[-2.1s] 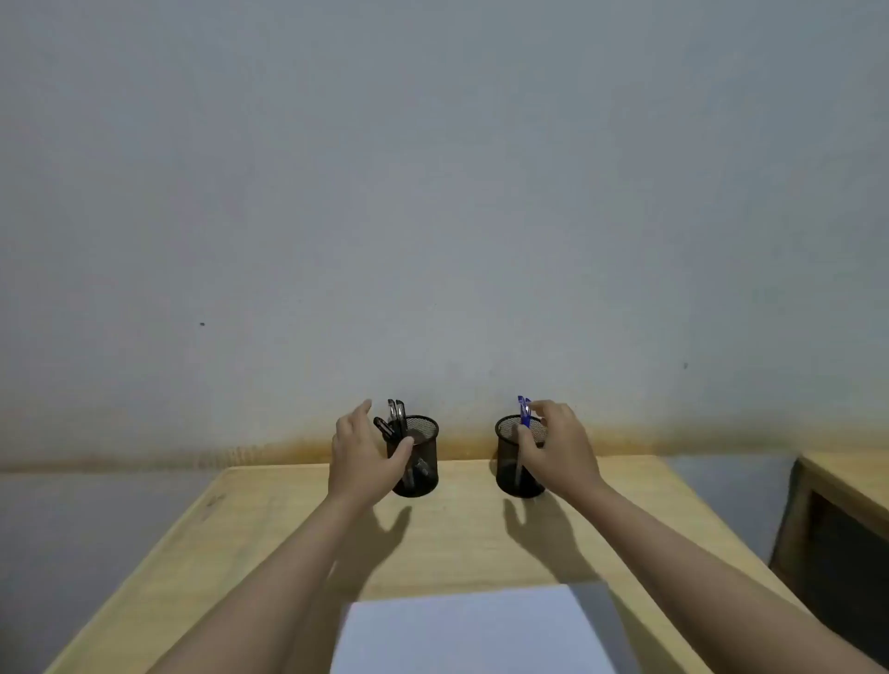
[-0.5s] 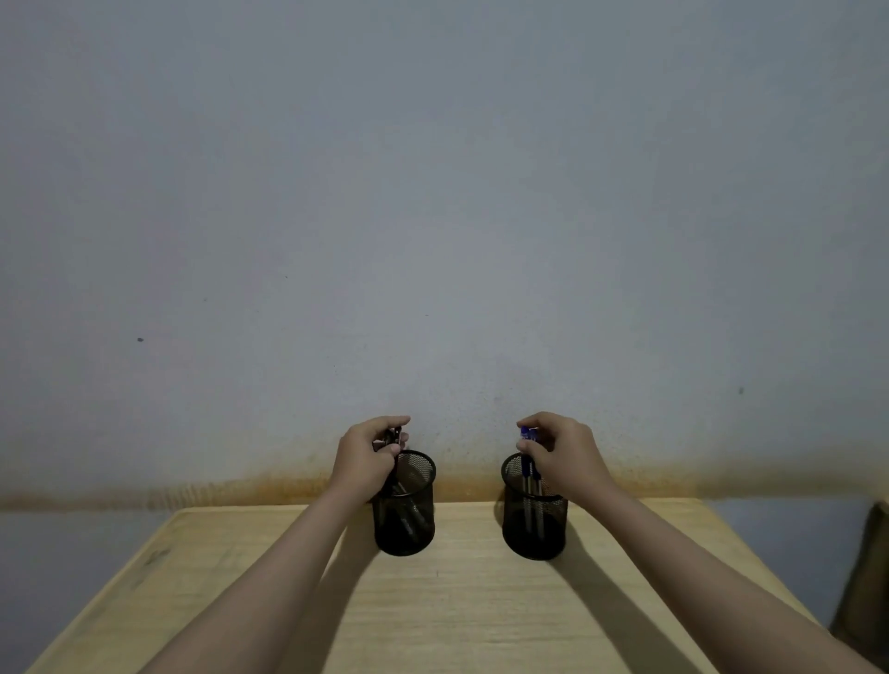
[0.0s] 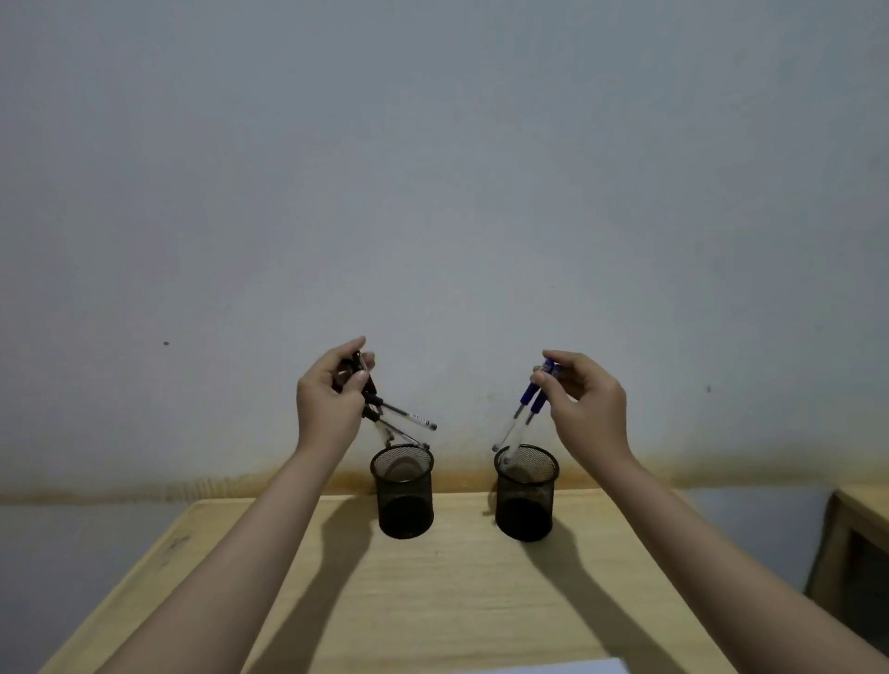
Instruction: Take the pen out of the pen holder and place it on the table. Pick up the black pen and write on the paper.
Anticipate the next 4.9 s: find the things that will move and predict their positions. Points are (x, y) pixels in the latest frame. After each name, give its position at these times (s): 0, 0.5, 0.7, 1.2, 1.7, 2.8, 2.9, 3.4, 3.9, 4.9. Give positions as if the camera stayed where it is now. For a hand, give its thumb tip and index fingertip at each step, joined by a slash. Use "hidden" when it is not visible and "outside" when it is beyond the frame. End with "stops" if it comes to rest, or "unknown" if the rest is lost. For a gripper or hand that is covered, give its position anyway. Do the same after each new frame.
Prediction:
bunch of black pens: (382, 406) (385, 565) (393, 578) (403, 577) (395, 579) stops
pair of blue pens: (528, 406) (541, 554) (543, 562) (535, 570) (539, 577) stops
black pen: hidden hidden hidden (411, 597) (409, 599) (395, 608) (398, 625) (416, 652) outside (479, 670)
left hand: (361, 376)/(365, 343) (350, 526)/(340, 492) (355, 545)/(367, 521) (366, 555)/(373, 533) (361, 562)/(361, 538) outside outside/(332, 661) outside/(367, 645) outside outside/(260, 650)
right hand: (540, 375)/(541, 355) (572, 516)/(579, 512) (580, 532)/(587, 533) (573, 547)/(585, 538) (568, 542)/(582, 527) (454, 610)/(447, 610) (463, 624)/(458, 627) (481, 642)/(478, 643) outside (430, 665)/outside

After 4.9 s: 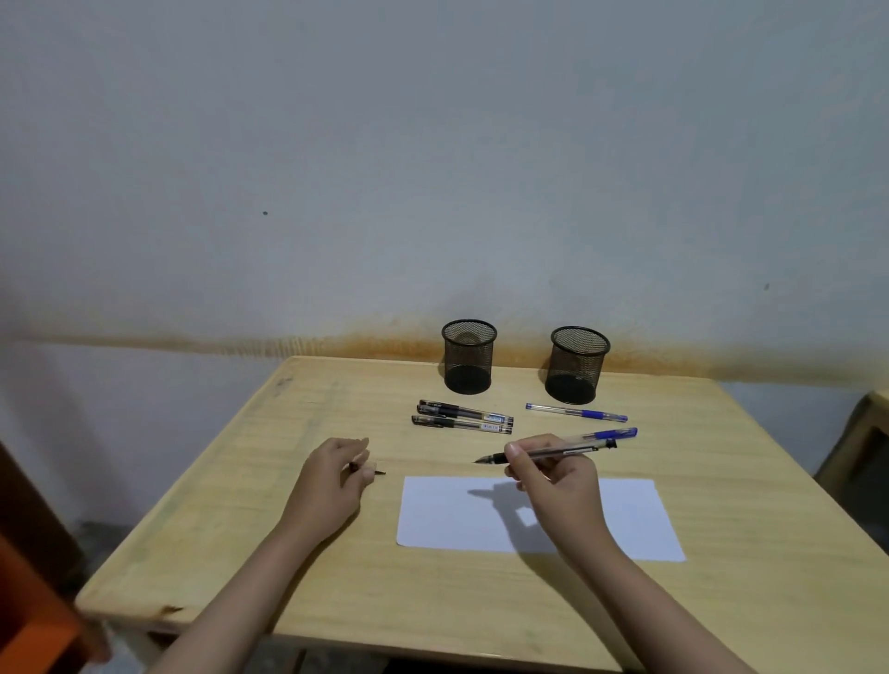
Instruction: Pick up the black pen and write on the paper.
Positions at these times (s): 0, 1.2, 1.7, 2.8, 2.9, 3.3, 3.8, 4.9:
black pen: (546, 453) (463, 452) (455, 456) (464, 455) (462, 455) (473, 448) (443, 457) (488, 466)
black pen cap: (365, 470) (365, 465) (365, 465) (365, 465) (365, 465) (365, 465) (369, 464) (414, 444)
left hand: (366, 469)/(367, 445) (408, 526)/(420, 487) (407, 526)/(421, 487) (408, 527)/(421, 490) (408, 527)/(421, 491) (411, 522)/(417, 492) (355, 470)/(364, 460) (409, 449)/(425, 443)
right hand: (508, 448)/(506, 453) (432, 458)/(445, 459) (428, 463)/(441, 463) (438, 461)/(449, 465) (437, 462)/(450, 463) (435, 448)/(453, 454) (420, 452)/(418, 459) (459, 472)/(465, 461)

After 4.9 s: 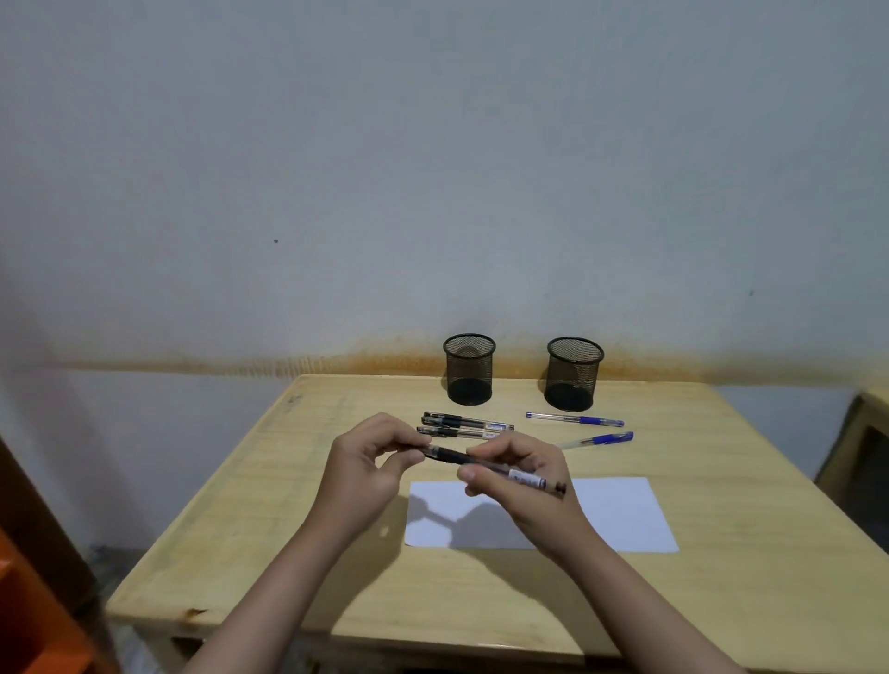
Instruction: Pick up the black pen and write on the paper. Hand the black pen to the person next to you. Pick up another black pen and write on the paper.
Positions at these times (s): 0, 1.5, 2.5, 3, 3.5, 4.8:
black pen: (489, 467) outside hidden hidden hidden hidden
black pen: (461, 434) (461, 434) (461, 434) (459, 431) (451, 442) (568, 415)
left hand: (415, 454)/(430, 446) (867, 634)/(859, 590) (430, 546)/(396, 467) (426, 557)/(393, 475) (415, 486)/(406, 435) (331, 471)/(330, 459)
right hand: (462, 472)/(467, 461) outside (526, 467)/(522, 468) (465, 428)/(461, 431) (457, 441)/(450, 441) (537, 405)/(537, 416)

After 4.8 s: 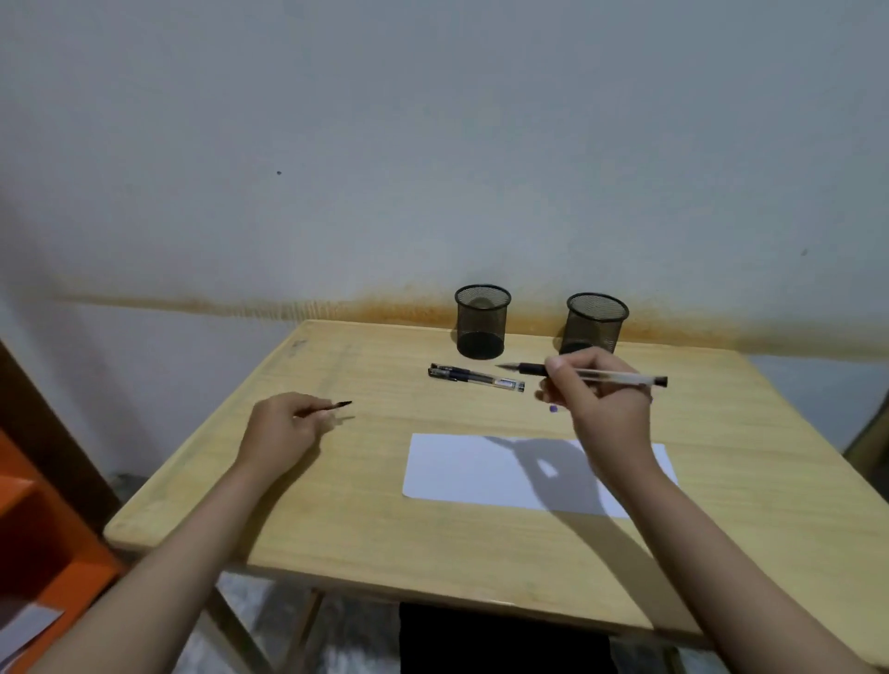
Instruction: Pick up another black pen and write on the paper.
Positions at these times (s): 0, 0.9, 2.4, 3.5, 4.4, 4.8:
black pen: (583, 374) (503, 400) (466, 415) (474, 411) (459, 401) (458, 399)
black pen cap: (331, 406) hidden (360, 424) (360, 424) (376, 409) (394, 400)
left hand: (330, 418)/(329, 406) (389, 458)/(391, 441) (412, 482)/(422, 451) (412, 483)/(423, 453) (377, 417)/(383, 408) (396, 405)/(407, 395)
right hand: (551, 359)/(551, 371) (459, 401)/(463, 399) (437, 421)/(450, 424) (445, 419)/(459, 422) (428, 401)/(431, 402) (425, 399)/(428, 400)

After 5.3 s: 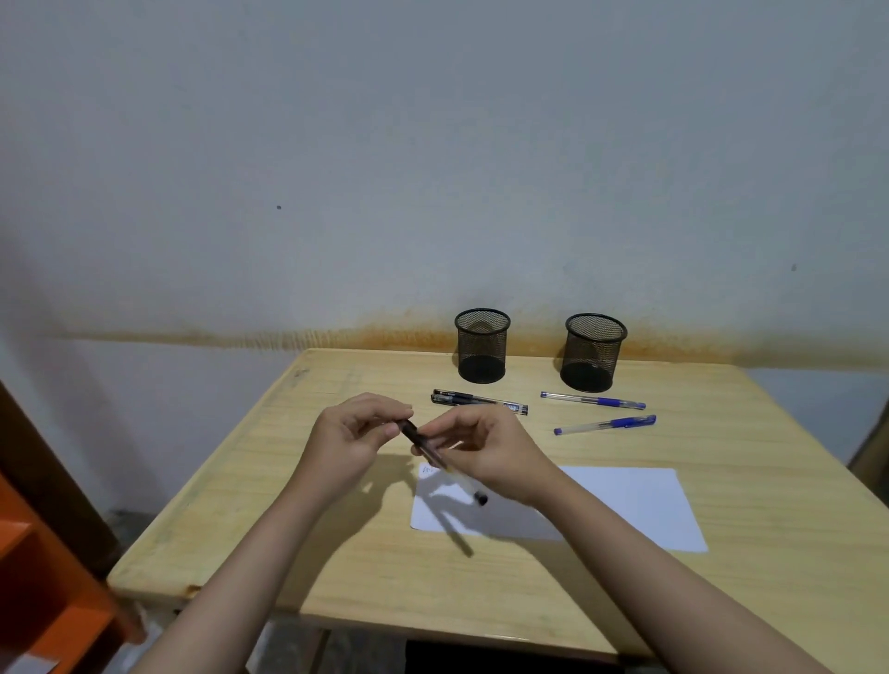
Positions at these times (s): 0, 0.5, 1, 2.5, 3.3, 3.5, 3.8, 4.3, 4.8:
black pen: (442, 461) (341, 490) (275, 490) (329, 477) stops
black pen: hidden (476, 405) (476, 405) (457, 402) (481, 439) (484, 447) (463, 461) (543, 444) (497, 467)
black pen cap: hidden hidden hidden hidden (406, 444) (406, 451) (387, 451) (274, 437) (299, 478)
left hand: (395, 426)/(414, 413) (332, 458)/(327, 423) (295, 487)/(291, 455) (296, 485)/(290, 445) (415, 452)/(424, 432) (419, 457)/(427, 435) (398, 458)/(409, 440) (270, 449)/(282, 434) (297, 483)/(309, 464)
right hand: (429, 456)/(419, 434) (374, 470)/(386, 441) (330, 475)/(347, 452) (458, 405)/(458, 410) (471, 461)/(460, 435) (448, 454)/(449, 444) (427, 461)/(427, 456) (505, 431)/(507, 435) (461, 462)/(464, 468)

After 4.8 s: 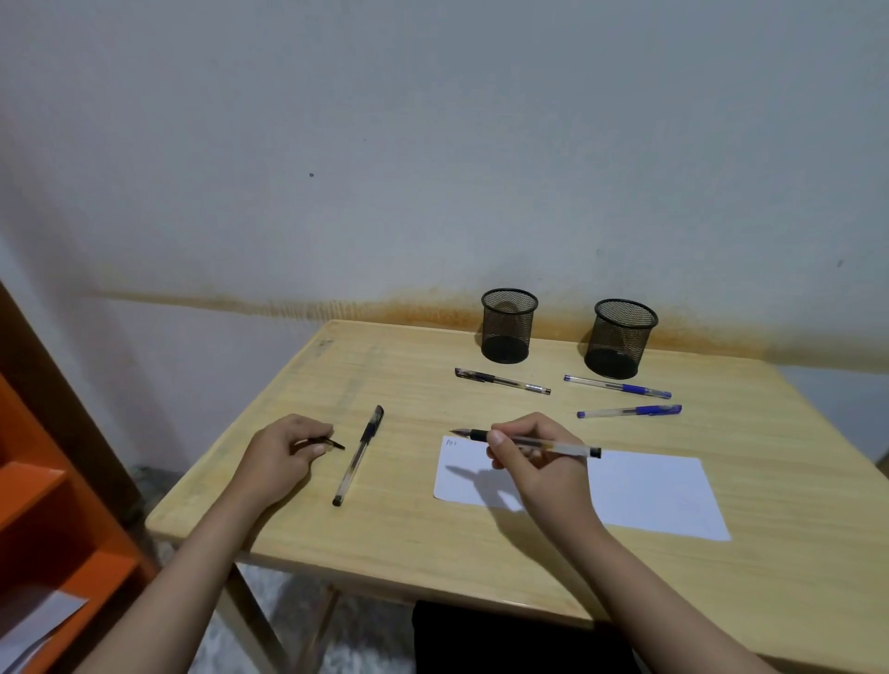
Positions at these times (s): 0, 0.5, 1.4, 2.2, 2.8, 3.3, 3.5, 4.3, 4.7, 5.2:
black pen: (526, 442) (543, 425) (511, 422) (510, 422) (514, 421) (524, 415) (519, 415) (482, 399) (493, 407) (499, 415)
black pen cap: (325, 442) (328, 440) (328, 440) (328, 440) (328, 440) (328, 440) (328, 440) (372, 416) (416, 419) (429, 420)
left hand: (323, 447)/(334, 430) (427, 455)/(430, 430) (463, 486)/(459, 445) (462, 487)/(459, 445) (462, 486)/(459, 445) (462, 482)/(459, 448) (408, 442)/(405, 428) (365, 424)/(375, 411) (414, 426)/(425, 411) (426, 424)/(442, 412)
right hand: (490, 436)/(493, 441) (501, 417)/(510, 419) (481, 425)/(496, 430) (482, 428)/(496, 435) (485, 428)/(500, 431) (483, 404)/(499, 417) (476, 400)/(490, 413) (450, 398)/(447, 398) (462, 406)/(462, 411) (465, 416)/(467, 419)

